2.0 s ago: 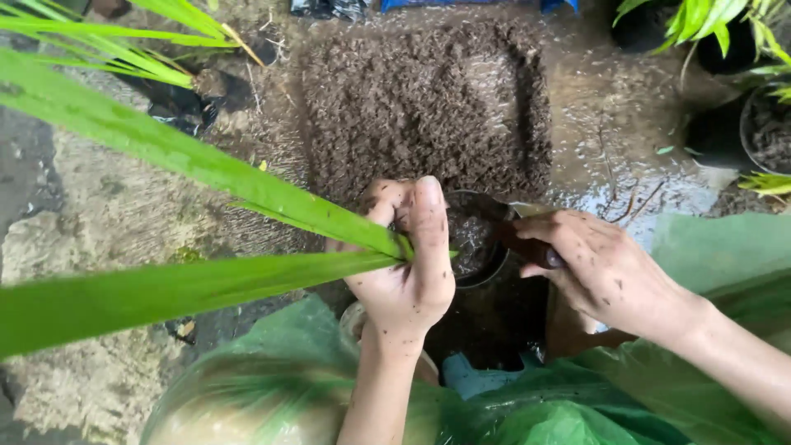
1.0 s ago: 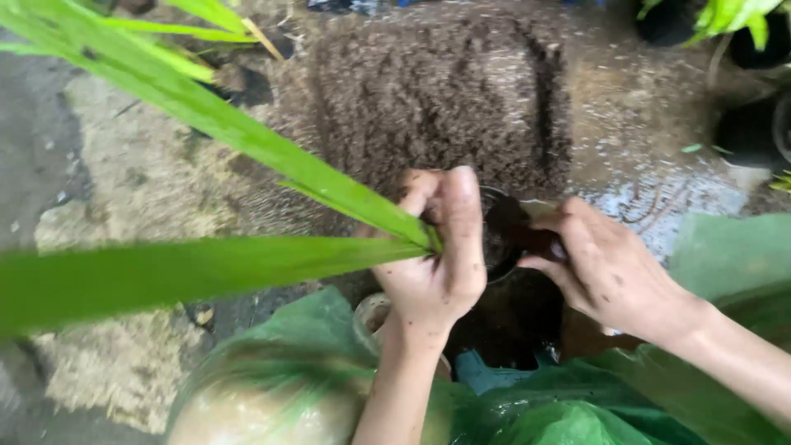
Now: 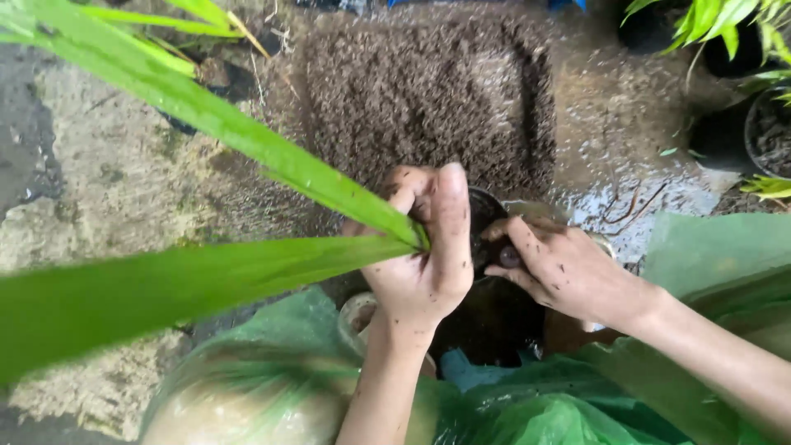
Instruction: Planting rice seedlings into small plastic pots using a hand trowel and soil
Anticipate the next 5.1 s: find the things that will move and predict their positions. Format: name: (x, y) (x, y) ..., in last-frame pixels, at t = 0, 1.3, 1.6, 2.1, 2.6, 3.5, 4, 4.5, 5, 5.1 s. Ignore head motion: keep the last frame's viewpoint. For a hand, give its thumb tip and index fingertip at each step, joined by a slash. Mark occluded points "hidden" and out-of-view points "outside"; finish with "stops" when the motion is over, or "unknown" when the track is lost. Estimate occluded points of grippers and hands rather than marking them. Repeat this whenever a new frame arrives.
long-leaved green seedling: (393, 225) (390, 227) (380, 229) (379, 230) (381, 230) (387, 222) (390, 220) (385, 218) (383, 221) (376, 222)
hand trowel with brown wooden handle: (501, 251) (509, 258) (514, 251) (516, 245) (512, 239) (509, 245) (508, 253) (505, 249) (515, 242) (512, 235)
left hand: (455, 176)/(440, 232) (455, 174)/(431, 243) (443, 172)/(421, 247) (449, 171)/(429, 242) (448, 174)/(423, 248) (444, 173)/(447, 213) (454, 172)/(457, 211) (450, 173)/(450, 199) (450, 177)/(440, 220) (452, 173)/(442, 223)
right hand: (492, 272)/(495, 238) (501, 283)/(511, 244) (510, 275)/(509, 242) (513, 267)/(511, 229) (510, 266)/(517, 225) (489, 267)/(504, 238) (498, 273)/(514, 244) (501, 272)/(510, 241) (510, 271)/(508, 245) (519, 270)/(517, 250)

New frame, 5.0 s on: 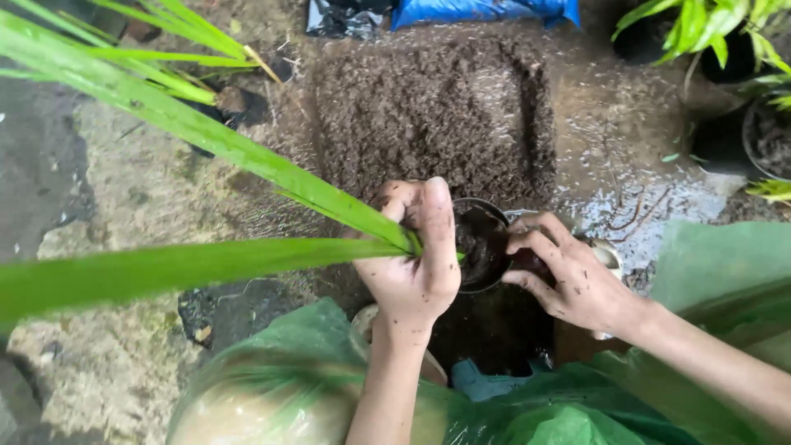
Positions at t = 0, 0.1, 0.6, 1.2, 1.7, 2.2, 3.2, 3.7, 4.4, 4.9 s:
long-leaved green seedling: (383, 231) (377, 232) (372, 236) (380, 229) (374, 236) (376, 238) (372, 235) (372, 232) (368, 239) (372, 241)
left hand: (441, 193)/(434, 230) (443, 189)/(435, 233) (431, 193)/(422, 244) (444, 192)/(426, 247) (434, 195)/(416, 253) (433, 197)/(416, 252) (436, 193)/(428, 237) (432, 194)/(411, 258) (429, 195)/(423, 235) (433, 198)/(421, 245)
right hand: (508, 279)/(505, 254) (516, 278)/(514, 259) (532, 262)/(513, 246) (526, 274)/(515, 253) (521, 276)/(520, 243) (515, 300)/(512, 256) (509, 293)/(528, 251) (513, 293)/(522, 253) (515, 292)/(512, 258) (515, 298)/(512, 262)

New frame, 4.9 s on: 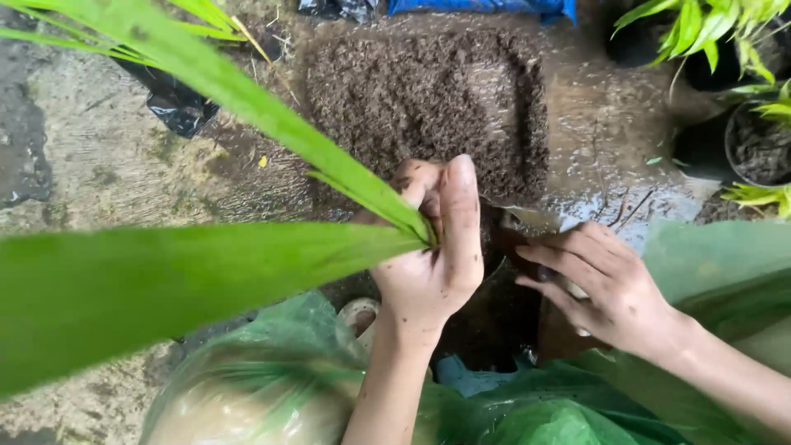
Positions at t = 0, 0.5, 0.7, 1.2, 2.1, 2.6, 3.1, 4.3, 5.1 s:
hand trowel with brown wooden handle: (519, 250) (514, 247) (514, 247) (519, 257) (510, 227) (527, 231) (532, 236) (518, 252) (522, 255)
left hand: (475, 170)/(456, 223) (465, 164)/(437, 232) (476, 172)/(460, 219) (466, 178)/(438, 243) (472, 180)/(456, 229) (464, 174)/(447, 227) (472, 174)/(458, 220) (470, 166)/(441, 229) (482, 169)/(453, 233)
right hand: (524, 289)/(523, 251) (513, 286)/(518, 243) (509, 286)/(513, 244) (522, 260)/(492, 247) (497, 238)/(511, 217) (509, 246)/(524, 218) (513, 254)/(535, 218) (507, 268)/(526, 235) (514, 284)/(512, 246)

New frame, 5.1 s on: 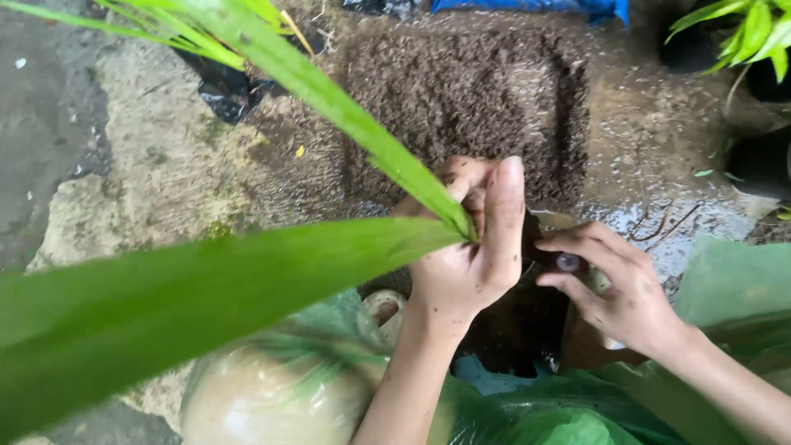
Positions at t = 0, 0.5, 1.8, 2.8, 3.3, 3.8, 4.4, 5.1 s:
long-leaved green seedling: (445, 208) (427, 197) (436, 185) (488, 252) (356, 284) (422, 343) (419, 327) (432, 249)
hand trowel with brown wooden handle: (548, 258) (536, 251) (538, 236) (576, 249) (706, 222) (637, 217) (641, 222) (655, 164)
left hand: (515, 169)/(482, 230) (477, 180)/(497, 183) (483, 176)/(506, 177) (541, 252)/(527, 227) (332, 273)/(369, 298) (445, 322)/(446, 356) (448, 313)/(460, 332) (470, 232)/(480, 245)
right hand: (538, 287)/(538, 248) (538, 278)/(539, 244) (555, 259)/(555, 230) (583, 266)/(574, 236) (709, 243)/(701, 209) (630, 249)/(640, 222) (638, 250)/(645, 214) (705, 195)/(744, 193)

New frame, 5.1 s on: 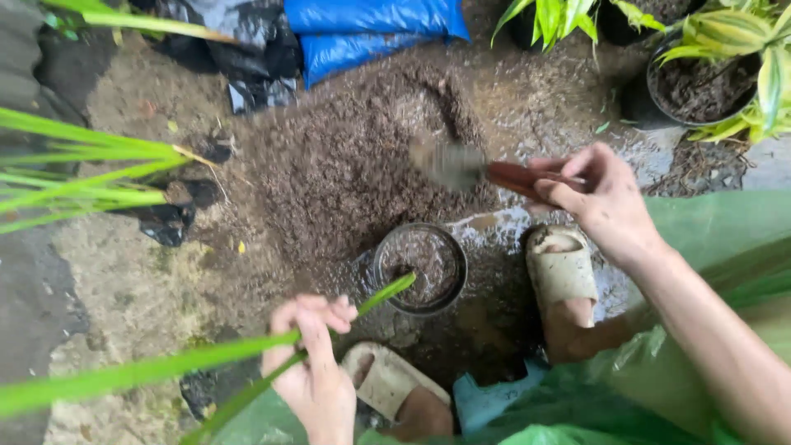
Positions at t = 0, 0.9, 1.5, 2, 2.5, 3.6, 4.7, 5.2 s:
long-leaved green seedling: (274, 341) (232, 306) (200, 312) (219, 293) (216, 288) (227, 299) (237, 306) (232, 309)
hand trowel with brown wooden handle: (491, 172) (409, 153) (410, 153) (447, 196) (466, 240) (462, 264) (416, 263) (407, 271)
left hand: (304, 314)/(331, 315) (251, 282)/(288, 279) (222, 288)/(261, 284) (240, 270)/(281, 266) (235, 269)/(280, 262) (251, 276)/(292, 276) (256, 286)/(305, 305) (253, 291)/(301, 308)
right hand: (541, 185)/(570, 173) (410, 164)/(430, 157) (405, 163)/(423, 151) (449, 206)/(457, 205) (478, 258)/(488, 240) (506, 281)/(488, 259) (425, 284)/(428, 247) (426, 284)/(425, 250)

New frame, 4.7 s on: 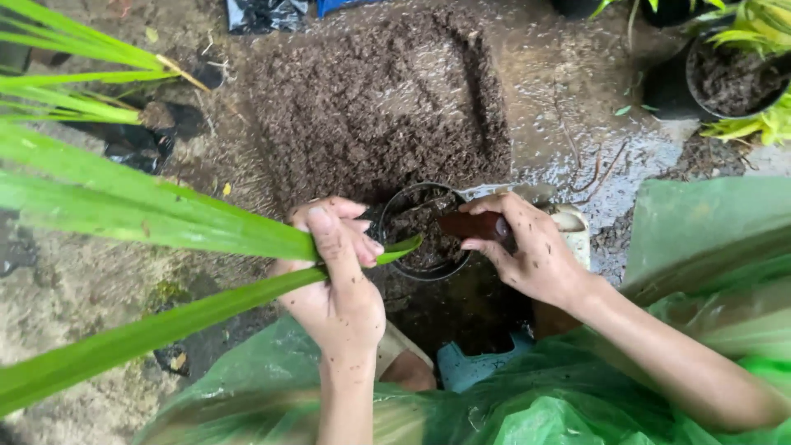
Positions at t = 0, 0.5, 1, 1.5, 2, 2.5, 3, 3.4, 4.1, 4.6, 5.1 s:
hand trowel with brown wooden handle: (457, 224) (449, 231) (447, 220) (462, 225) (463, 229) (468, 222) (460, 222) (464, 230) (478, 218) (462, 215) (452, 223)
left hand: (316, 220)/(363, 251) (309, 225)/(357, 254) (316, 218)/(361, 216) (320, 219)/(365, 224) (323, 221)/(365, 216) (329, 217)/(370, 215) (325, 218)/(369, 213) (327, 218)/(369, 215) (327, 216)/(369, 213) stops
right hand: (463, 248)/(475, 207) (467, 247)/(473, 210) (460, 244)/(480, 205) (458, 254)/(474, 222) (466, 252)/(476, 222) (475, 250)/(484, 222) (459, 243)/(468, 213) (463, 249)/(466, 220) (452, 231)/(478, 203) (440, 225)/(471, 200) (431, 233)/(458, 209)

